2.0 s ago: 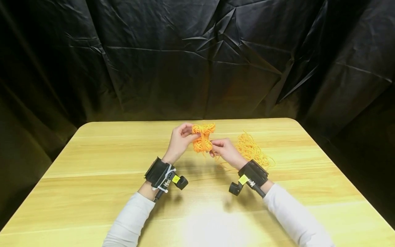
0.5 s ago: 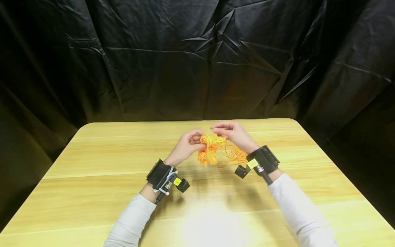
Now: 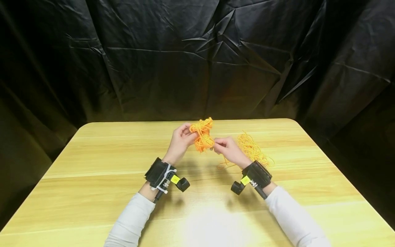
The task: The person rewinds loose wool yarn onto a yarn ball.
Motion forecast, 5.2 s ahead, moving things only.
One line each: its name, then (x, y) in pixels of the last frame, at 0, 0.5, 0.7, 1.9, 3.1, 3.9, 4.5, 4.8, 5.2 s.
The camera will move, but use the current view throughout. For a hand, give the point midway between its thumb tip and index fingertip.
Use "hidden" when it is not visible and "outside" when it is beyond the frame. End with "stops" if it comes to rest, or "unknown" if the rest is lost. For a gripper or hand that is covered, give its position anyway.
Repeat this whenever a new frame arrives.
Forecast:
orange yarn ball: (202, 134) (199, 134) (202, 139) (202, 137) (210, 146) (203, 136) (204, 144) (211, 147) (212, 143)
left hand: (193, 131) (191, 132) (194, 135) (193, 130) (204, 139) (193, 131) (200, 137) (205, 141) (205, 136)
right hand: (206, 147) (198, 157) (201, 146) (204, 153) (211, 122) (201, 155) (205, 139) (213, 123) (213, 136)

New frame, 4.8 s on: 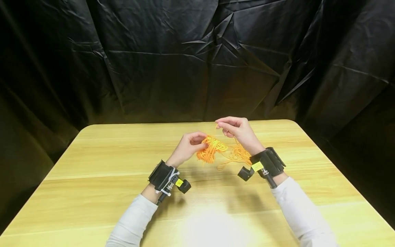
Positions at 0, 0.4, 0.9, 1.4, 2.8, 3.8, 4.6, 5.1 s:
orange yarn ball: (210, 148) (211, 143) (207, 136) (205, 138) (204, 135) (209, 140) (208, 140) (215, 137)
left hand: (205, 142) (204, 136) (196, 130) (196, 133) (194, 129) (201, 134) (202, 132) (206, 142)
right hand: (213, 124) (213, 137) (203, 153) (204, 144) (197, 156) (208, 122) (206, 133) (213, 126)

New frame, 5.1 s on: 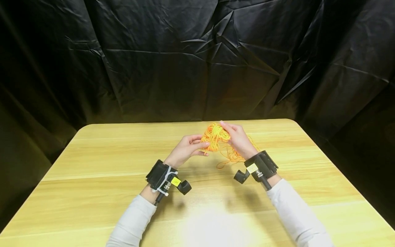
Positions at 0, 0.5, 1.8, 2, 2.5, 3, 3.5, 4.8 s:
orange yarn ball: (215, 137) (208, 128) (207, 136) (210, 144) (205, 142) (198, 128) (205, 141) (203, 134)
left hand: (206, 142) (200, 134) (197, 136) (200, 141) (198, 137) (188, 127) (196, 137) (191, 131)
right hand: (213, 126) (214, 131) (211, 138) (209, 130) (199, 134) (199, 148) (207, 154) (198, 150)

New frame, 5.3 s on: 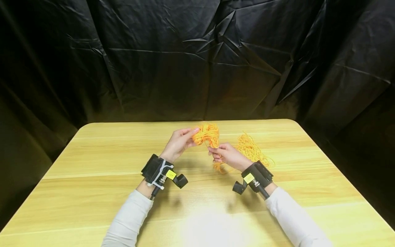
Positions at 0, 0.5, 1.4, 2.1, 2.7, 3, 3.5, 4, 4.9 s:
orange yarn ball: (207, 135) (213, 154) (205, 144) (205, 132) (209, 145) (211, 151) (207, 154) (194, 137) (202, 134)
left hand: (195, 131) (204, 146) (197, 138) (192, 128) (200, 138) (202, 143) (199, 145) (184, 132) (190, 130)
right hand: (206, 152) (204, 145) (203, 145) (199, 158) (210, 146) (206, 137) (212, 124) (232, 147) (207, 148)

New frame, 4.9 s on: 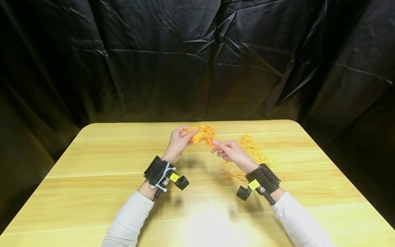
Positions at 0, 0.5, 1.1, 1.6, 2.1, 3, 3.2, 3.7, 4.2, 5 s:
orange yarn ball: (202, 134) (205, 133) (212, 150) (211, 151) (207, 139) (212, 147) (213, 153) (212, 153) (205, 141) (207, 142)
left hand: (191, 130) (193, 130) (202, 142) (200, 143) (196, 135) (203, 140) (205, 145) (203, 146) (195, 136) (198, 135)
right hand: (207, 148) (199, 161) (209, 143) (207, 134) (204, 147) (208, 151) (208, 150) (208, 138) (204, 147) (209, 155)

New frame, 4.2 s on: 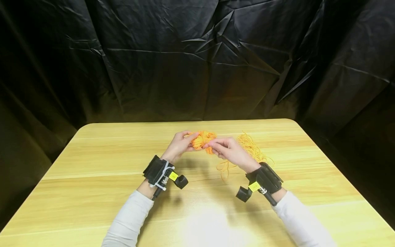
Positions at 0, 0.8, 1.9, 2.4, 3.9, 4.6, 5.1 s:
orange yarn ball: (204, 141) (205, 141) (205, 143) (204, 134) (208, 150) (204, 136) (208, 146)
left hand: (194, 135) (197, 134) (195, 135) (192, 128) (199, 142) (191, 131) (199, 138)
right hand: (202, 147) (207, 154) (204, 134) (197, 157) (201, 137) (198, 158) (208, 154)

